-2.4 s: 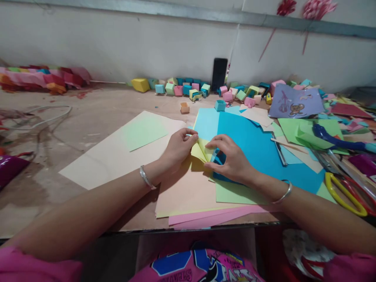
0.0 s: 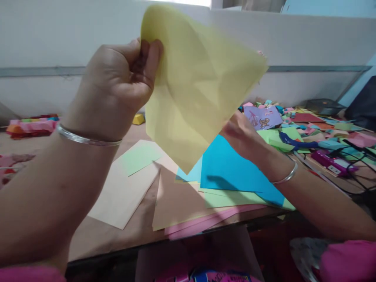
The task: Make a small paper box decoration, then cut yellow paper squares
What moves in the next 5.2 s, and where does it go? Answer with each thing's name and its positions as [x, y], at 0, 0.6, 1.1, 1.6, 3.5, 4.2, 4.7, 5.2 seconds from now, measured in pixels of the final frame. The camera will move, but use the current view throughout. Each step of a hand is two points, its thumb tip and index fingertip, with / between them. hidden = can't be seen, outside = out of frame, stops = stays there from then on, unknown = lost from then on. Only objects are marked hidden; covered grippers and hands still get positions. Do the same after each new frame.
yellow paper sheet: [194, 86] [196, 113] [197, 92] [195, 118] [201, 171] [203, 172] [207, 157] [199, 156]
yellow paper sheet: [194, 86] [196, 113] [197, 90] [194, 118] [201, 171] [200, 178] [200, 185] [200, 185]
left hand: [140, 63]/[149, 41] [178, 127]/[173, 108] [166, 93]/[163, 89] [177, 105]/[172, 96] [163, 196]/[175, 199] [171, 198]/[170, 203] [185, 148]/[179, 146] [179, 147]/[178, 149]
right hand: [218, 127]/[202, 110] [225, 114]/[225, 116] [225, 122]/[224, 120] [220, 135]/[220, 130] unknown

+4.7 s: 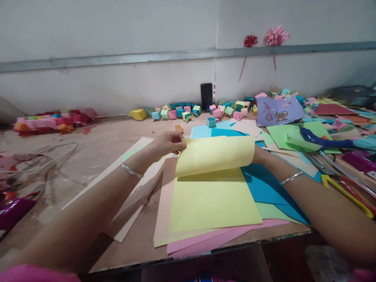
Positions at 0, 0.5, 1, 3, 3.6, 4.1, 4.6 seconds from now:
yellow paper sheet: [214, 158] [206, 156] [209, 159] [206, 171] [215, 192] [209, 200] [206, 193]
left hand: [190, 148]/[183, 146] [183, 146]/[182, 148] [185, 152]/[185, 153] [165, 184]/[171, 181] [158, 220]/[181, 223] [170, 216]/[187, 223] [183, 198]/[190, 192]
right hand: [227, 151]/[226, 147] [223, 149]/[224, 144] [228, 151]/[233, 143] [227, 161]/[224, 154] [232, 157]/[226, 152] [224, 156]/[223, 148] [223, 154]/[219, 148]

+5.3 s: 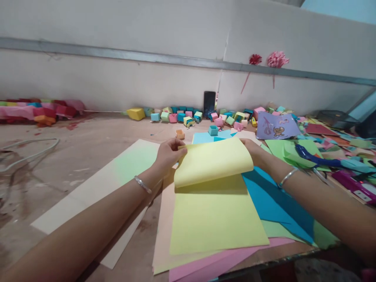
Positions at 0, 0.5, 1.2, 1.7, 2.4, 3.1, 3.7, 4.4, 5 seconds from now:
yellow paper sheet: [214, 164] [210, 165] [210, 166] [211, 167] [212, 166] [211, 168] [213, 168] [218, 178] [215, 178]
left hand: [189, 150]/[184, 147] [187, 148]/[181, 143] [186, 148]/[181, 143] [185, 148]/[182, 142] [186, 148]/[183, 146] [186, 149]/[185, 146] [185, 153]/[187, 152] [192, 155]/[192, 154] [189, 157]/[190, 154]
right hand: [228, 140]/[225, 144] [219, 149]/[220, 147] [218, 150]/[220, 152] [219, 151]/[220, 151] [218, 149]/[220, 151] [221, 150]/[223, 153] [226, 148]/[227, 151] [215, 156]/[215, 161] [212, 155]/[210, 158]

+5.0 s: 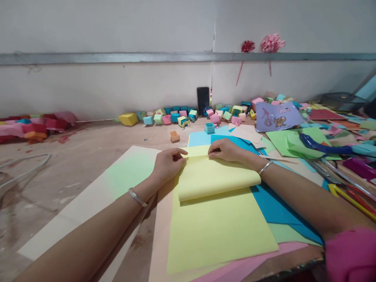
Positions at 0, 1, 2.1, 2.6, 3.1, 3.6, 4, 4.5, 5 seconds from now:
yellow paper sheet: [216, 179] [219, 180] [220, 177] [220, 174] [223, 172] [223, 170] [219, 176] [216, 180] [227, 181]
left hand: [185, 160]/[186, 156] [212, 169]/[218, 168] [216, 200]/[229, 201] [222, 200]/[234, 198] [240, 198]/[242, 197] [256, 211]/[257, 190] [240, 216]/[240, 196] [182, 223]/[183, 218] [220, 192]/[228, 191]

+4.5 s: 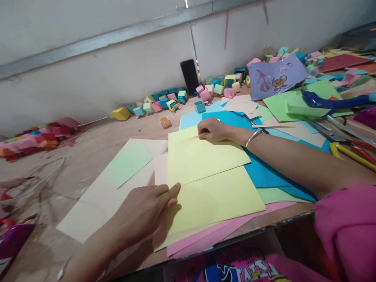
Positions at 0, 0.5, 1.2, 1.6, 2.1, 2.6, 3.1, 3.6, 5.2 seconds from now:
yellow paper sheet: [207, 158] [217, 158] [210, 154] [211, 158] [198, 153] [184, 140] [193, 156] [196, 157] [206, 156]
left hand: [174, 198]/[177, 194] [206, 169]/[216, 166] [211, 199]/[225, 173] [166, 160]/[170, 156] [161, 148]/[161, 154] [160, 152]/[158, 149] [171, 180]/[173, 180] [178, 181]/[176, 188] unknown
right hand: [202, 136]/[202, 138] [202, 137]/[202, 139] [201, 137]/[201, 139] [201, 135]/[201, 138] [188, 120]/[184, 119] [202, 147]/[200, 151] [210, 148]/[215, 153] [210, 146]/[218, 151] [213, 145]/[222, 147]

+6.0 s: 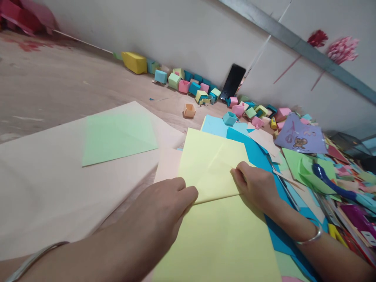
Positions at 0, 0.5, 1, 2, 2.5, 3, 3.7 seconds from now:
right hand: [234, 171]/[242, 178] [234, 170]/[242, 179] [235, 170]/[242, 180] [237, 172]/[243, 179] [238, 168]/[234, 173] [236, 167]/[231, 171] [235, 167]/[232, 169]

